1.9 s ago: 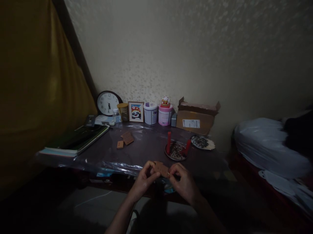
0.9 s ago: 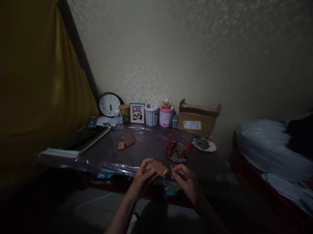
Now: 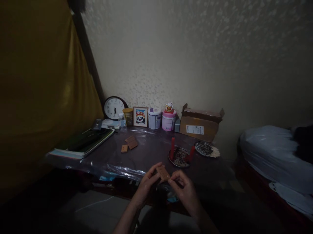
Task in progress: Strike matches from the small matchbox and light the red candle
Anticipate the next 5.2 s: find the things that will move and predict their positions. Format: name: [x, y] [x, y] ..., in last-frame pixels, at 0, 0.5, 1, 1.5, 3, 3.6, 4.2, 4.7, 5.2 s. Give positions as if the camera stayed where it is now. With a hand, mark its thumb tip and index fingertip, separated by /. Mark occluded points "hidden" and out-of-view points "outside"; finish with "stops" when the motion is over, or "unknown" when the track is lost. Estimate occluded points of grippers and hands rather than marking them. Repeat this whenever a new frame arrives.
small brown matchbox: [163, 173] [164, 172] [164, 171] [163, 170] [162, 181] [162, 179] [154, 168] [153, 169] [155, 171]
wooden matchstick: hidden hidden [171, 173] [176, 167] [171, 173] [168, 176] hidden hidden hidden
left hand: [160, 173]/[162, 164] [160, 174]/[162, 164] [162, 175]/[163, 166] [161, 175]/[162, 168] [160, 184]/[160, 177] [160, 183]/[161, 178] [149, 173]/[150, 167] [147, 174]/[149, 168] [149, 177]/[151, 170]
right hand: [170, 179]/[172, 181] [169, 177]/[172, 180] [170, 176]/[174, 179] [173, 172]/[176, 172] [176, 176]/[173, 174] [174, 180]/[170, 179] unknown

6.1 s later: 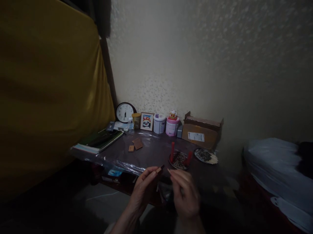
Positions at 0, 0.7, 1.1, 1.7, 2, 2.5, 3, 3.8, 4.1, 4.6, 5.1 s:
small brown matchbox: [160, 169] [161, 171] [160, 172] [160, 171] [160, 171] [159, 170] [157, 173] [153, 174] [153, 175] [150, 178] [153, 167]
wooden matchstick: [169, 170] [165, 169] [164, 170] [164, 170] [165, 169] [173, 166] [175, 166] [175, 165] [175, 165] [175, 164] [176, 159]
left hand: [156, 172]/[158, 169] [157, 173]/[158, 171] [156, 174]/[157, 171] [156, 174]/[157, 171] [157, 174]/[157, 171] [155, 174]/[157, 171] [152, 173]/[153, 171] [150, 175]/[152, 172] [149, 176]/[152, 173] [146, 179]/[149, 177] [149, 169]/[151, 167]
right hand: [172, 176]/[167, 171] [170, 172]/[166, 170] [168, 173]/[165, 172] [169, 173]/[166, 172] [171, 175]/[167, 172] [176, 169]/[174, 168] [180, 169]/[177, 168] [181, 167]/[180, 167] [180, 168]/[180, 167] [180, 167]/[180, 167] [181, 163]/[181, 164]

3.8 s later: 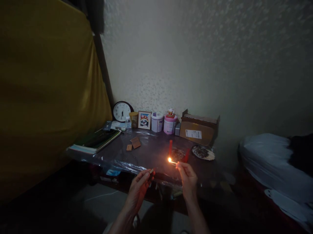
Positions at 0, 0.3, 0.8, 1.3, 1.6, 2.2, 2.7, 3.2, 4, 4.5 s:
small brown matchbox: [152, 172] [151, 173] [149, 177] [152, 165] [156, 156] [153, 156] stops
wooden matchstick: [174, 162] [173, 162] [173, 162] [174, 157] [175, 158] [174, 153] [178, 142] [177, 139] stops
left hand: [148, 173]/[150, 171] [148, 174]/[150, 171] [145, 178]/[148, 175] [147, 167]/[149, 165] [153, 157]/[154, 155] [150, 157]/[151, 156] stops
right hand: [179, 165]/[178, 165] [178, 165]/[178, 165] [178, 165]/[178, 165] [179, 161]/[179, 161] [180, 161]/[180, 161] [178, 157]/[179, 157] [182, 144]/[184, 145] [181, 141]/[181, 141] [179, 141]/[179, 142] [178, 141]/[178, 142]

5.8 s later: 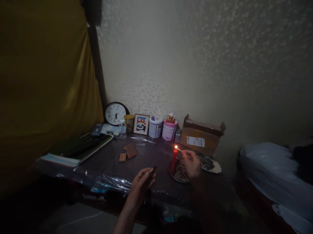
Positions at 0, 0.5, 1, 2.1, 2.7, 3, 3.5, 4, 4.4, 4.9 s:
small brown matchbox: [153, 170] [153, 170] [153, 170] [148, 169] [149, 170] [150, 170] [154, 171] [158, 173] stops
wooden matchstick: [179, 150] [179, 149] [180, 149] [178, 179] [198, 177] [205, 176] [225, 170] [218, 163] [215, 161] [214, 162]
left hand: [148, 172]/[150, 170] [148, 172]/[150, 170] [148, 172]/[151, 170] [143, 171]/[145, 168] [144, 172]/[147, 168] [146, 173]/[148, 169] [150, 172]/[152, 169] [154, 174]/[156, 172] stops
right hand: [184, 152]/[183, 152] [183, 152]/[183, 152] [186, 151]/[185, 152] [183, 177]/[184, 180] [203, 178]/[203, 179] [211, 176]/[210, 177] [228, 171]/[227, 173] [221, 162]/[221, 165] [217, 160]/[218, 159] [217, 159]/[217, 158]

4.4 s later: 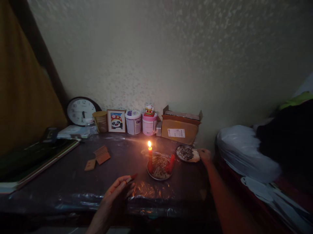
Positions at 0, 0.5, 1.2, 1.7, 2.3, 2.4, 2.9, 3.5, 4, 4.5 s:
small brown matchbox: [132, 178] [131, 179] [134, 186] [138, 199] [141, 201] [142, 202] [141, 203] stops
left hand: [125, 181]/[128, 178] [126, 181]/[129, 178] [129, 191]/[133, 185] [135, 203]/[138, 192] [139, 207]/[142, 195] [139, 208]/[142, 196] [140, 210]/[142, 197] stops
right hand: [197, 148]/[197, 147] [196, 147]/[197, 146] [164, 178]/[162, 179] [141, 202]/[141, 196] [143, 206]/[142, 201] [143, 206]/[143, 200] [145, 206]/[143, 201] stops

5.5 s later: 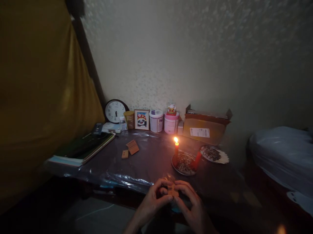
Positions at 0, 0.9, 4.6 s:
small brown matchbox: [173, 192] [173, 192] [161, 185]
left hand: [173, 198]/[172, 187] [174, 200]/[173, 188] [155, 182]/[155, 181]
right hand: [175, 195]/[174, 191] [176, 197]/[174, 190] [168, 189]/[166, 179]

